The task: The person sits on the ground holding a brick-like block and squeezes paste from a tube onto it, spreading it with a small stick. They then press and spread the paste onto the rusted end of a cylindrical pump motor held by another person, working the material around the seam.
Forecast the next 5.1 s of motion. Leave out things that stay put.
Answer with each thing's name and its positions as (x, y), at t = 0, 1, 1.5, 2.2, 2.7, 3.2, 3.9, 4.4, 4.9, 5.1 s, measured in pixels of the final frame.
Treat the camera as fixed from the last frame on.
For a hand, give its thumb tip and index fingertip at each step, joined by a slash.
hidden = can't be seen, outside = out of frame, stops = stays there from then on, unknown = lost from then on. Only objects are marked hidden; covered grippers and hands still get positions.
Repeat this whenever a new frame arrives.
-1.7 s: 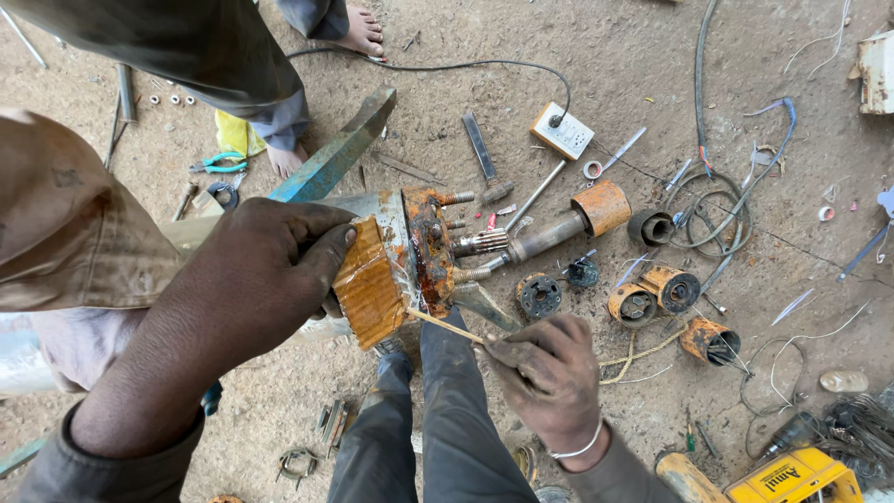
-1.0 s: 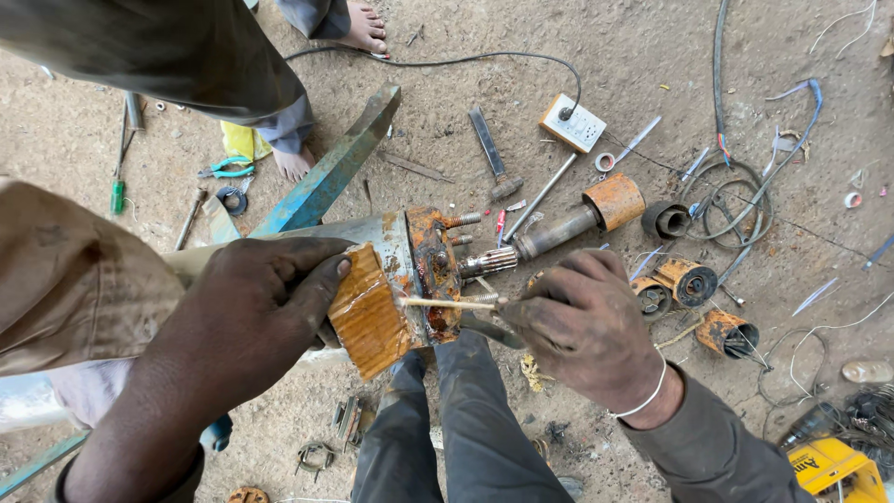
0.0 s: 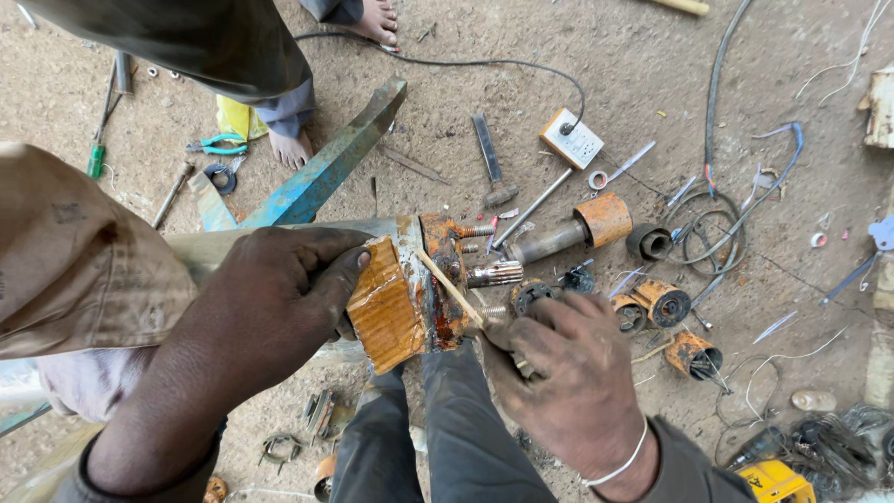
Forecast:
brown cardboard piece: (384, 307) (385, 251) (391, 248) (391, 237) (371, 166) (354, 141) stops
thin wooden stick: (451, 288) (423, 208) (409, 246) (415, 259) (455, 258) (462, 274) (436, 255) (454, 270) (507, 266) (495, 263)
left hand: (363, 265)/(374, 250) (387, 192)/(396, 197) (387, 193)/(395, 200) (372, 182)/(376, 193) (321, 135)/(335, 139) (297, 126)/(299, 111) (303, 120)/(305, 107) (307, 116)/(307, 105) (306, 118)/(303, 103) (305, 117)/(301, 101)
right hand: (487, 348)/(501, 349) (487, 230)/(473, 207) (487, 281)/(455, 248) (489, 287)/(465, 261) (510, 280)/(501, 262) (504, 323)/(500, 291) (464, 328)/(454, 295) (492, 346)/(477, 314) (553, 317)/(554, 292) (530, 314)/(534, 293)

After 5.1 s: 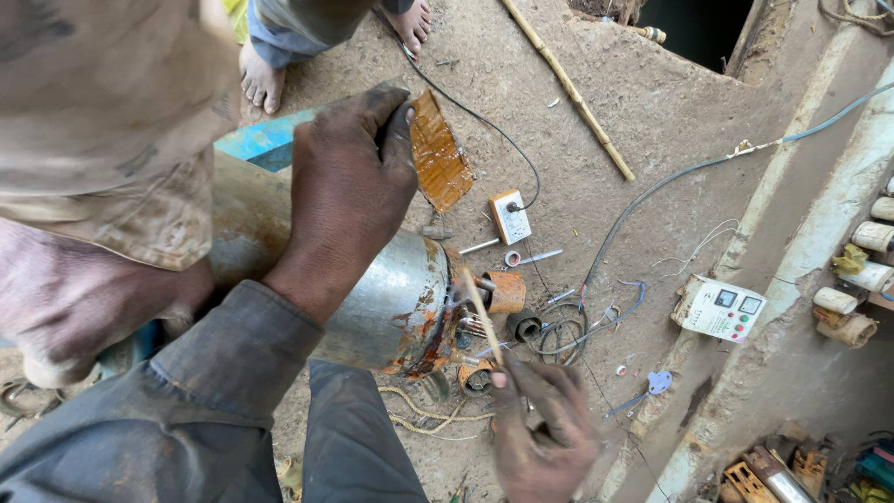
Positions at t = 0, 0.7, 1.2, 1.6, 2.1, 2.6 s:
thin wooden stick: (483, 317) (466, 330) (484, 335) (486, 303) (475, 298) (477, 289)
right hand: (497, 375)/(508, 358) (476, 395)/(487, 380) (518, 372)/(526, 355) (513, 350)/(516, 332) (497, 349)/(510, 332) (506, 335)/(515, 320)

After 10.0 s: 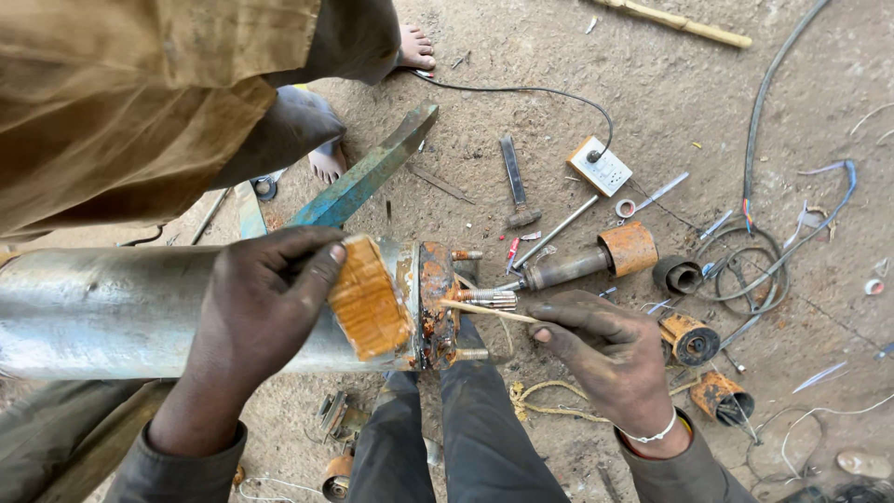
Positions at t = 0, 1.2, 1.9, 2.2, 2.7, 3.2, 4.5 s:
brown cardboard piece: (367, 298) (379, 308) (391, 294) (395, 302) (398, 294) (400, 285) (398, 220)
thin wooden stick: (489, 310) (393, 273) (409, 286) (443, 293) (404, 286) (401, 314) (446, 298)
left hand: (337, 256)/(343, 243) (356, 250)/(376, 247) (369, 241)/(382, 244) (380, 249)/(390, 250) (392, 246)/(400, 240) (395, 235)/(403, 230) (356, 182)/(363, 187)
right hand: (543, 337)/(536, 314) (458, 304)/(432, 282) (454, 335)/(446, 315) (484, 326)/(471, 304) (471, 324)/(441, 296) (476, 346)/(436, 321) (475, 336)/(475, 321)

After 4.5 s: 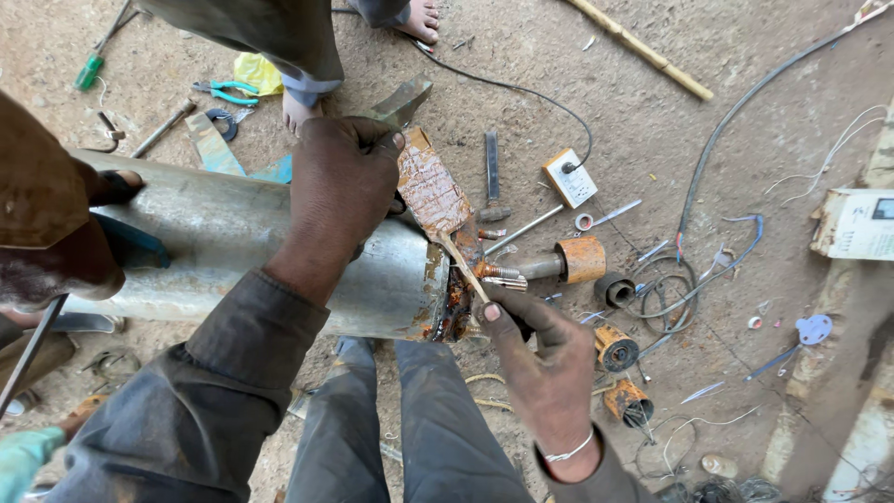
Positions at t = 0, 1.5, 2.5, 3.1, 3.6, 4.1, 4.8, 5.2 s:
brown cardboard piece: (430, 183) (445, 172) (439, 168) (438, 166) (431, 163) (431, 172) (430, 169) (451, 196)
thin wooden stick: (465, 270) (460, 278) (488, 287) (477, 258) (486, 258) (472, 266) (474, 270) (537, 225)
left hand: (399, 134)/(400, 141) (402, 127)/(408, 131) (405, 123)/(404, 126) (399, 120)/(400, 123) (392, 119)/(393, 118) (399, 126)/(400, 127) (398, 122)/(401, 128) (429, 146)/(433, 146)
right hand: (492, 310)/(489, 296) (470, 378)/(463, 332) (504, 346)/(507, 319) (505, 314)/(502, 292) (529, 310)/(524, 282) (527, 317)/(517, 289) (501, 322)/(507, 307) (558, 255)/(559, 247)

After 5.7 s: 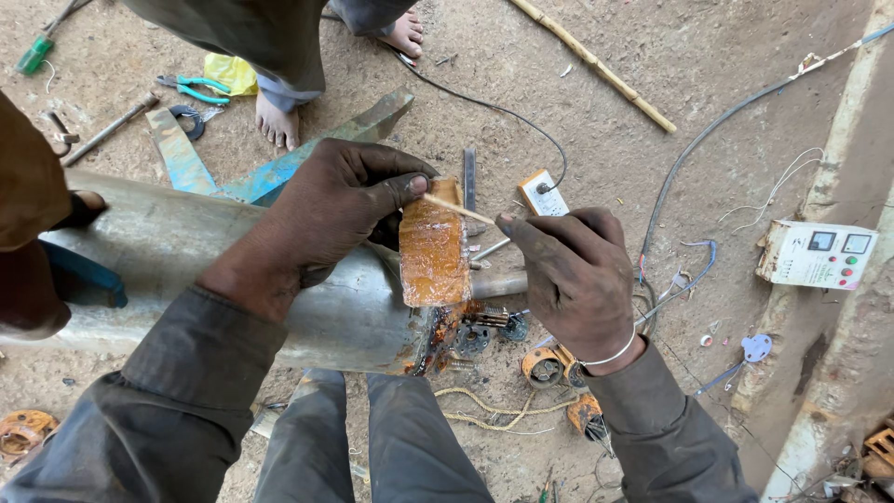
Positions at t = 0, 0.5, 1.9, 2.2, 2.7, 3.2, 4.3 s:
brown cardboard piece: (433, 245) (427, 239) (415, 172) (415, 171) (421, 166) (432, 164) (430, 166)
thin wooden stick: (460, 210) (473, 227) (462, 269) (460, 273) (447, 274) (457, 260) (489, 304)
left hand: (421, 185)/(436, 183) (424, 183)/(436, 183) (385, 120)/(395, 120) (388, 118)/(398, 118) (395, 114)/(405, 117) (400, 108)/(408, 112) (402, 110)/(409, 113)
right hand: (523, 245)/(503, 219) (527, 258)/(517, 232) (499, 302)/(490, 282) (480, 314)/(475, 289) (458, 323)/(459, 286) (482, 371)/(479, 280) (495, 355)/(498, 313)

